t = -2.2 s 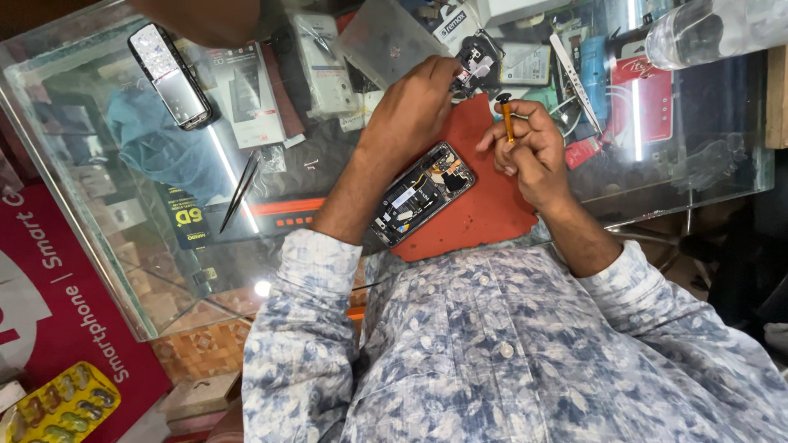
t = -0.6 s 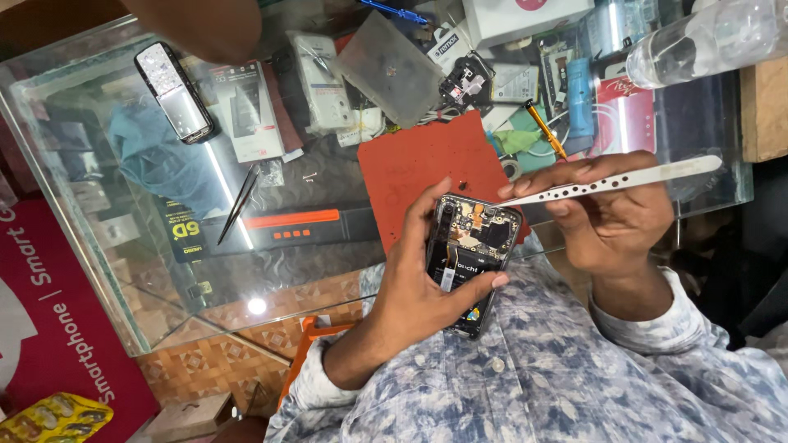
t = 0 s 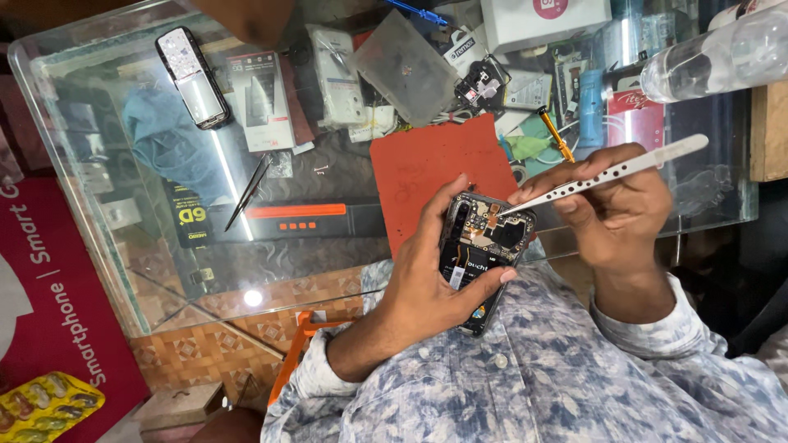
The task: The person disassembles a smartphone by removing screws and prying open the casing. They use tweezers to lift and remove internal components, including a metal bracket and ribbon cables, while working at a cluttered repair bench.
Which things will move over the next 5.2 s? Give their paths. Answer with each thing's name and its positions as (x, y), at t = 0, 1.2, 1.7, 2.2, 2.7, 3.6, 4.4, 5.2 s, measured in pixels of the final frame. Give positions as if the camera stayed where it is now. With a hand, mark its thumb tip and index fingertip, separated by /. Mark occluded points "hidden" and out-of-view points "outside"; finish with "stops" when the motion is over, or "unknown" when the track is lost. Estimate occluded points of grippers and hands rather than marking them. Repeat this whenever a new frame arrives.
opened smartphone: (480, 258) (478, 259) (471, 261) (468, 256) (396, 181) (388, 172) (437, 205) (438, 202)
silver perforated tweezers: (606, 176) (597, 236) (552, 234) (577, 217) (548, 220) (513, 175) (583, 95) (592, 122)
phone motherboard: (492, 228) (489, 232) (494, 231) (503, 218) (493, 161) (474, 141) (461, 147) (461, 147)
left hand: (510, 276)/(461, 176) (513, 301)/(470, 201) (483, 263)/(448, 180) (475, 260)/(441, 183) (401, 168)/(365, 128) (414, 183)/(357, 144) (420, 235)/(428, 173) (449, 213)/(435, 148)
right hand: (567, 192)/(583, 172) (550, 258)/(548, 233) (506, 238)/(520, 248) (528, 221)/(526, 220) (529, 174)/(523, 157) (497, 162)/(495, 140) (588, 118)/(599, 93) (488, 233)/(489, 189)

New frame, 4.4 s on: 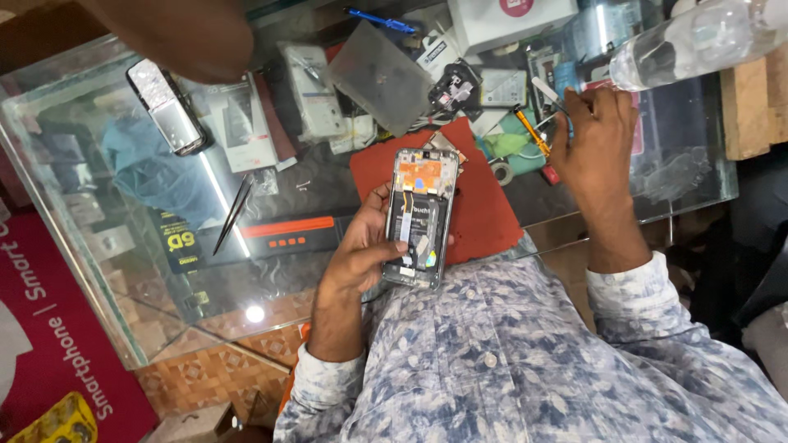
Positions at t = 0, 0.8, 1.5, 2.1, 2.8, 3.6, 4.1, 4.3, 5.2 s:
opened smartphone: (420, 217) (421, 214) (412, 235) (405, 238) (413, 233) (414, 232) (427, 232) (419, 228) (401, 234)
silver perforated tweezers: (553, 96) (563, 121) stops
grimy needle-tip squeeze bottle: hidden hidden hidden (608, 259) (564, 278) (562, 271) (558, 266) (566, 264) (724, 91)
left hand: (404, 250)/(408, 185) (428, 226)/(411, 161) (426, 265)/(406, 179) (425, 242)/(398, 190) (433, 238)/(407, 184) (437, 238)/(410, 184) (450, 238)/(431, 183) (442, 233)/(417, 179) (416, 240)/(386, 182)
right hand: (561, 117)/(568, 92) (471, 241)/(468, 197) (686, 58)/(708, 58) (604, 261)/(631, 212) (542, 276)/(572, 238) (543, 270)/(569, 233) (537, 268)/(564, 229) (547, 264)/(574, 226) (690, 91)/(752, 72)

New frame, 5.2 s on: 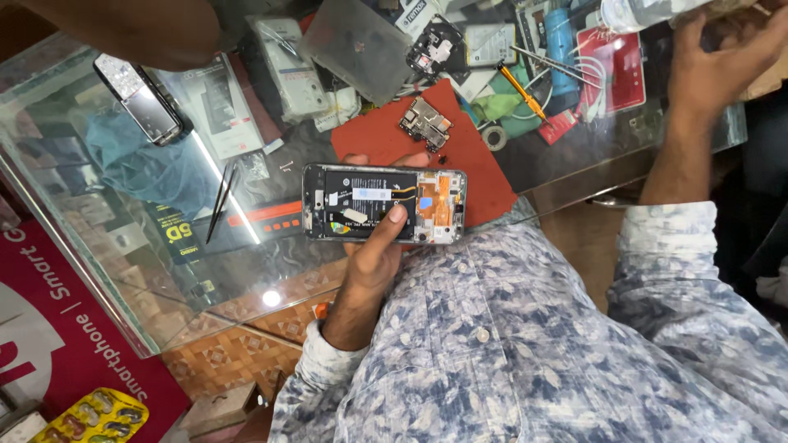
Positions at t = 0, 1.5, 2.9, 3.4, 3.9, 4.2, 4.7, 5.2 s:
opened smartphone: (384, 204) (412, 238) (416, 244) (422, 252) (424, 255) (427, 256) stops
silver perforated tweezers: (554, 66) (587, 214) (561, 217) (570, 226) (577, 228) (599, 219) (610, 221) (611, 213)
grimy needle-tip squeeze bottle: (733, 17) (691, 18) stops
left hand: (399, 209)/(365, 152) (447, 284)/(389, 179) (452, 300)/(408, 192) (464, 300)/(409, 222) (467, 288)/(415, 240) (470, 286)/(423, 240) (470, 288)/(433, 245) (473, 283)/(435, 245)
right hand: (695, 22)/outside (540, 207)/(553, 189) (536, 219)/(546, 197) (542, 222)/(559, 201) (554, 227)/(566, 204) (565, 216)/(576, 195) (577, 218)/(589, 193) (565, 208)/(574, 186)

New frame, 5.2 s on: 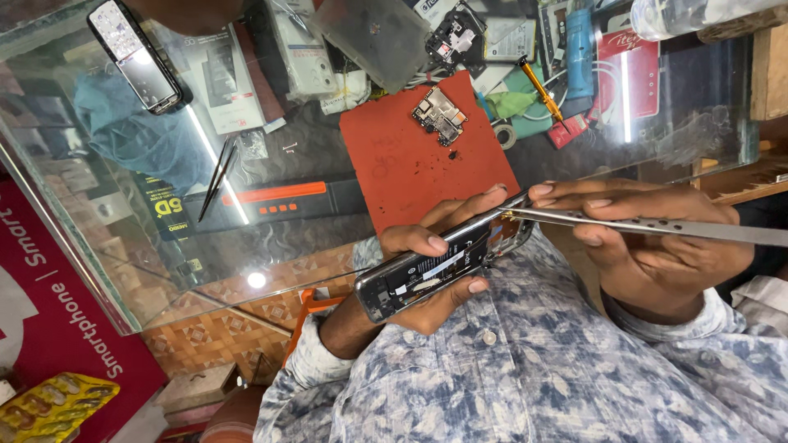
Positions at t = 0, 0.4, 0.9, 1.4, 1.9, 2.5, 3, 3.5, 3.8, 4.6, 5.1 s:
opened smartphone: (443, 258) (444, 260) (446, 259) (446, 259) (454, 263) (449, 262) (448, 261) (448, 263) stops
silver perforated tweezers: (646, 225) (646, 220) (648, 223) (639, 250) (647, 230) (634, 255) (639, 229) (626, 252) (636, 233) (626, 254) (621, 249)
left hand: (485, 284)/(453, 243) (484, 284)/(451, 245) (489, 287)/(456, 243) (486, 289)/(448, 238) (492, 295)/(461, 242) (486, 301)/(450, 235) (488, 298)/(451, 235) (492, 297)/(450, 238) stops
right hand: (591, 216)/(602, 194) (591, 211)/(600, 194) (575, 212)/(596, 195) (578, 241)/(590, 220) (578, 226)/(594, 208) (565, 238)/(584, 221) (564, 233)/(579, 217) (560, 257)/(568, 232) (567, 241)/(581, 221) (564, 260)/(582, 233) (557, 251)/(568, 224)

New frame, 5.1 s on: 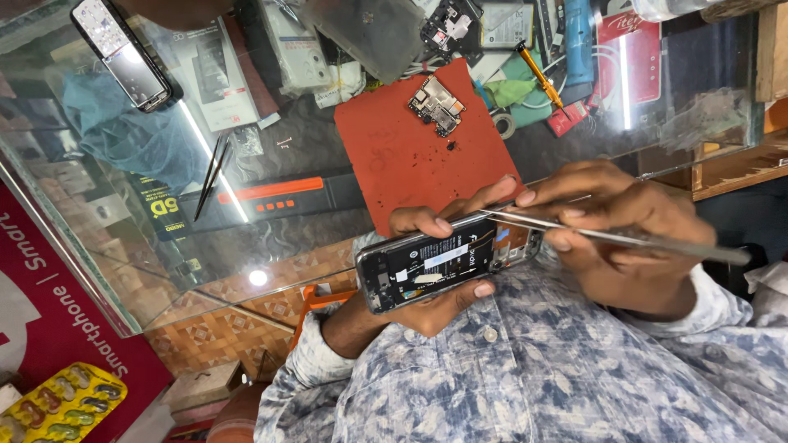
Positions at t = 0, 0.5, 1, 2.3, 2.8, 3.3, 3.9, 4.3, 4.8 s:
opened smartphone: (446, 258) (443, 246) (421, 234) (400, 163) (407, 164) (406, 161) (410, 159) (420, 167) (422, 162)
silver perforated tweezers: (618, 236) (605, 221) (611, 191) (510, 167) (495, 162) (508, 162) (530, 85) (411, 83) (445, 108)
phone motherboard: (435, 103) (435, 103) (435, 103) (435, 103) (435, 103) (435, 103) (435, 103) (417, 108) (419, 105)
left hand: (490, 286)/(453, 231) (487, 281)/(442, 216) (453, 279)/(409, 202) (431, 195)/(389, 127) (434, 197)/(395, 131) (435, 192)/(396, 125) (438, 189)/(401, 123) (443, 203)/(416, 137) (443, 202)/(418, 126)
right hand: (553, 240)/(563, 212) (550, 224)/(568, 198) (574, 201)/(588, 170) (475, 159)/(473, 146) (463, 158)/(466, 142) (475, 148)/(480, 143) (508, 83)/(502, 81) (412, 98)/(405, 81) (428, 109)/(424, 89)

